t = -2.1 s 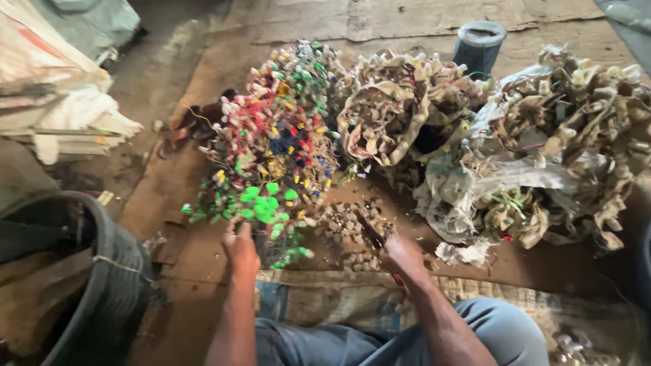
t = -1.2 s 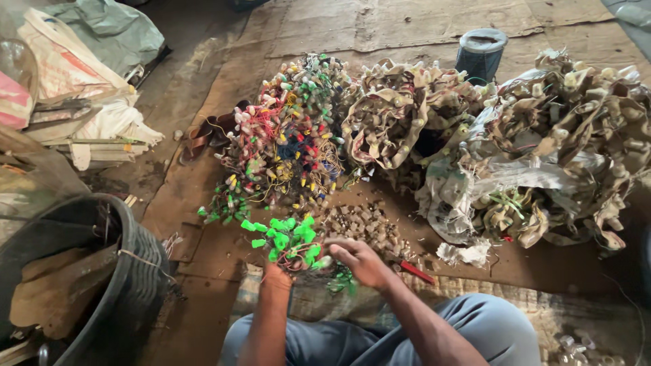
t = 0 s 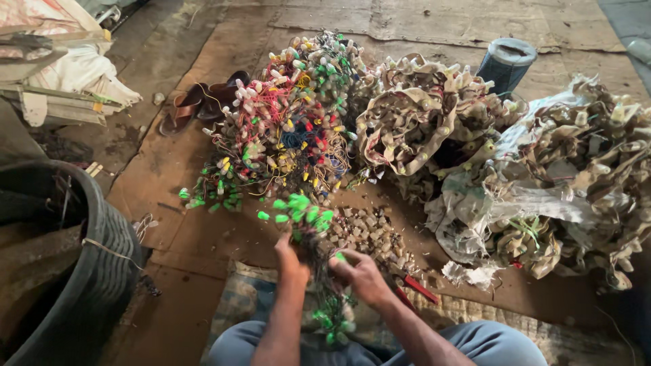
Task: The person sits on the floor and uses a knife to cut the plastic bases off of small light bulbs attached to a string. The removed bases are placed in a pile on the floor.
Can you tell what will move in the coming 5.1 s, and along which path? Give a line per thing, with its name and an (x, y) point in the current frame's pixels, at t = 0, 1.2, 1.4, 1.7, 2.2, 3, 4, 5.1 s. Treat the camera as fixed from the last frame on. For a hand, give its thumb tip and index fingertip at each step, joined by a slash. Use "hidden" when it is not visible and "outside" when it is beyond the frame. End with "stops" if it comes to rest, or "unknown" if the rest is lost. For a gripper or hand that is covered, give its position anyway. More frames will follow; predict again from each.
green bulb string light bundle: (317, 259) (318, 254) (308, 248) (303, 250) (300, 252) (301, 252) (302, 252) (302, 259)
red-handled cutting pliers: (406, 283) (406, 283) (406, 283) (406, 283) (406, 283) (406, 283) (406, 283) (370, 264)
left hand: (287, 228)/(299, 221) (301, 256)/(297, 246) (342, 265)/(342, 251) (335, 267)/(338, 258) (333, 269)/(337, 261) (333, 269)/(337, 258) (341, 263)/(340, 259) (324, 247)/(324, 242)
right hand: (333, 259)/(330, 261) (354, 253)/(350, 250) (353, 252)/(351, 256) (350, 255)/(348, 260) (353, 259)/(346, 255) (346, 260)/(345, 256) (357, 259)/(353, 247) (368, 274)/(366, 278)

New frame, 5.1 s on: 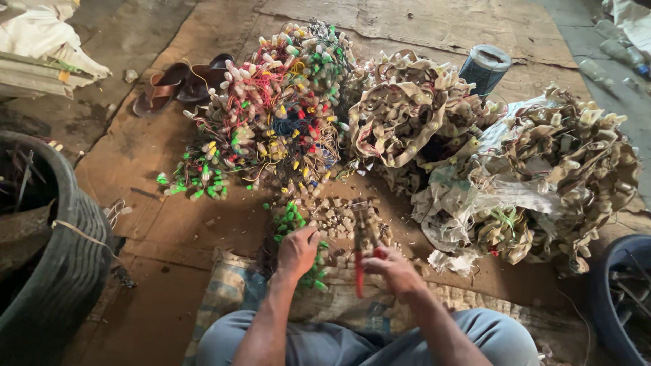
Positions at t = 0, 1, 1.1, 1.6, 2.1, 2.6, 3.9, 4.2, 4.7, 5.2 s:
red-handled cutting pliers: (365, 249) (340, 260) (339, 260) (339, 260) (338, 258) (356, 245) (346, 287) stops
left hand: (318, 232)/(317, 228) (312, 229)/(310, 225) (312, 230)/(310, 226) (314, 233)/(311, 234) (315, 232)/(312, 234) (301, 222)/(301, 222) (310, 243)/(313, 234) stops
right hand: (363, 259)/(360, 262) (337, 277)/(340, 270) (337, 278)/(341, 274) (336, 277)/(349, 282) (333, 272)/(346, 287) (351, 256)/(349, 265) (333, 243)/(333, 241) (327, 244)/(323, 238) (327, 243)/(327, 241) (340, 233)/(341, 223)

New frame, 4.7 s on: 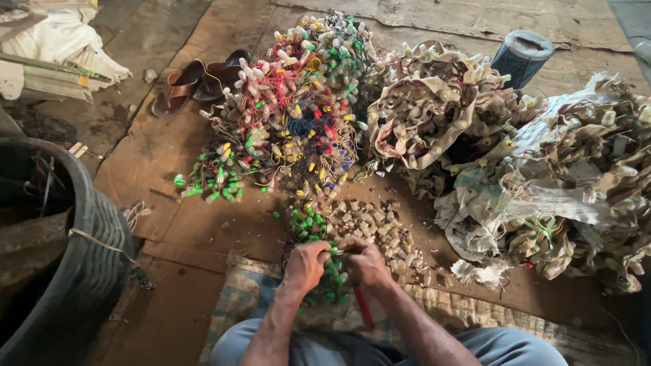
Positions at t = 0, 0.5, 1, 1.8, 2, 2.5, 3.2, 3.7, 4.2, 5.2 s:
red-handled cutting pliers: (360, 298) (360, 298) (360, 298) (360, 298) (360, 298) (366, 283) (359, 268) (358, 268) (358, 267) (363, 253)
left hand: (328, 255)/(329, 246) (326, 253)/(326, 246) (328, 252)/(323, 247) (331, 255)/(331, 246) (333, 250)/(331, 248) (325, 240)/(324, 238) (316, 234)/(315, 232) (315, 233)/(315, 229) (318, 235)/(318, 231) (341, 247)/(329, 240)
right hand: (340, 252)/(340, 249) (354, 241)/(355, 230) (342, 247)/(338, 244) (341, 243)/(343, 250) (349, 244)/(349, 250) (374, 281)/(381, 280) (367, 286)/(361, 274) (366, 287)/(364, 285) (363, 279)/(367, 275) (365, 268)/(365, 270)

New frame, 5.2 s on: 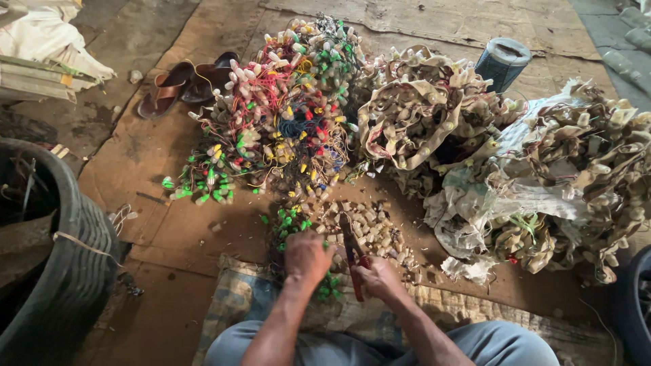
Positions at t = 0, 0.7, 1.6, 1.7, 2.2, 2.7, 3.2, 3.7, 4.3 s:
red-handled cutting pliers: (354, 254) (363, 290) (363, 290) (363, 290) (363, 290) (363, 290) (356, 282) (356, 254) (341, 261)
left hand: (333, 248)/(321, 242) (331, 261)/(333, 253) (342, 256)/(336, 255) (342, 255)/(336, 255) (340, 254)/(338, 249) (337, 256)/(335, 247) (325, 239)/(323, 238) (317, 236)/(316, 235) (313, 235)/(310, 230)
right hand: (357, 269)/(356, 271) (350, 249)/(344, 248) (349, 251)/(347, 253) (352, 255)/(352, 251) (354, 253)/(352, 246) (352, 247)/(348, 243) (364, 281)/(370, 273) (354, 267)/(346, 273) (341, 278)/(346, 281)

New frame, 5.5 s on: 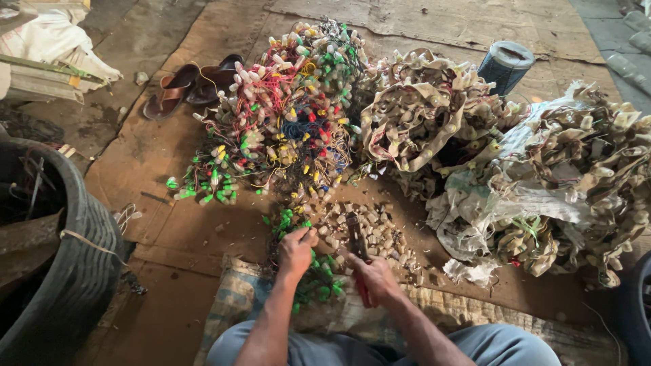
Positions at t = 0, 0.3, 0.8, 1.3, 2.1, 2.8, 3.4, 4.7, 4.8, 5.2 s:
red-handled cutting pliers: (359, 251) (368, 265) (379, 262) (389, 283) (389, 283) (389, 283) (389, 283) (344, 262) stops
left hand: (314, 231)/(316, 233) (319, 233)/(316, 238) (327, 258)/(327, 256) (333, 246)/(328, 243) (340, 249)/(335, 246) (339, 247)/(336, 246) (341, 249)/(342, 243) (318, 234)/(317, 232) stops
right hand: (349, 258)/(347, 270) (361, 269)/(361, 274) (365, 265)/(370, 253) (342, 259)/(339, 251) (354, 248)/(351, 247) (354, 249)/(353, 236) (354, 241)/(350, 243) (342, 278)/(340, 276) (341, 278)/(341, 275) (337, 279)/(337, 273)

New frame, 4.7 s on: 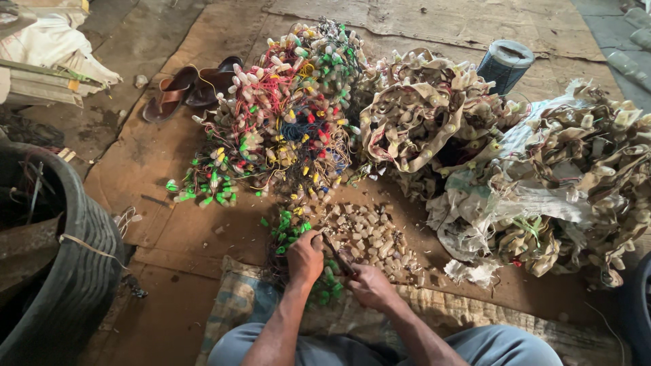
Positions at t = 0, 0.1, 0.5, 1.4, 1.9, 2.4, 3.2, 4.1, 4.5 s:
red-handled cutting pliers: (344, 264) (343, 264) (343, 262) (343, 264) (346, 277) (360, 260) (368, 293) stops
left hand: (319, 236)/(318, 234) (319, 237)/(318, 234) (320, 237)/(319, 236) (320, 238)/(319, 238) (317, 237)/(317, 236) (331, 264)/(327, 254) (338, 260)/(336, 252) (336, 251)/(334, 247) (337, 252)/(333, 250)
right hand: (343, 280)/(340, 278) (342, 280)/(342, 277) (338, 281)/(338, 275) (336, 282)/(347, 258) (338, 273)/(339, 277) (355, 271)/(359, 270) (351, 252)/(346, 256) (349, 244)/(345, 245) (346, 246)/(342, 243)

